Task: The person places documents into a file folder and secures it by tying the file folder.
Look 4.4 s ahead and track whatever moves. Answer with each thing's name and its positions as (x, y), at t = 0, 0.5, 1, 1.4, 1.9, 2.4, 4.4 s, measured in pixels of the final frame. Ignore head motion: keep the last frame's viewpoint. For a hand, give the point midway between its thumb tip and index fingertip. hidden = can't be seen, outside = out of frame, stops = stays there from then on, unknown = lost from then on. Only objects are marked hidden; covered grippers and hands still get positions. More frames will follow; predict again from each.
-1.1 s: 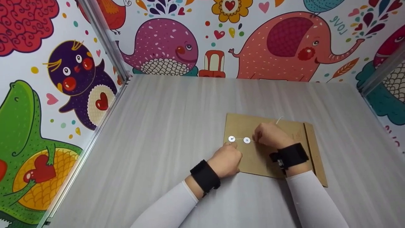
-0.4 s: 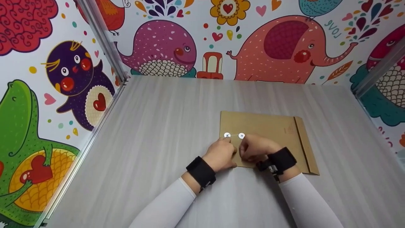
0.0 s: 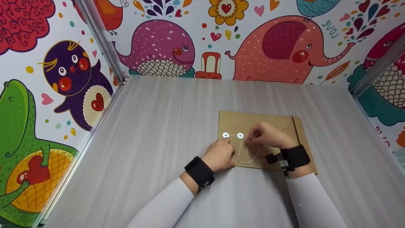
brown paper file folder with string tie: (263, 141) (263, 142) (270, 153) (270, 152) (270, 153) (270, 153) (269, 158)
right hand: (248, 145) (239, 134) (237, 139) (238, 140) (240, 139) (239, 140) (238, 148)

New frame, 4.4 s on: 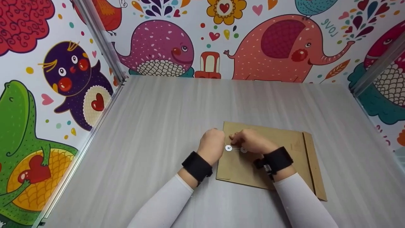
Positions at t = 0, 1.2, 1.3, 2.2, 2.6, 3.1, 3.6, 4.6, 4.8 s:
brown paper file folder with string tie: (268, 157) (285, 164) (285, 164) (285, 164) (272, 149) (269, 149) (264, 142) (248, 134) (249, 141)
right hand: (237, 147) (236, 144) (237, 143) (251, 142) (255, 138) (259, 138) (251, 148) (249, 139) (246, 144)

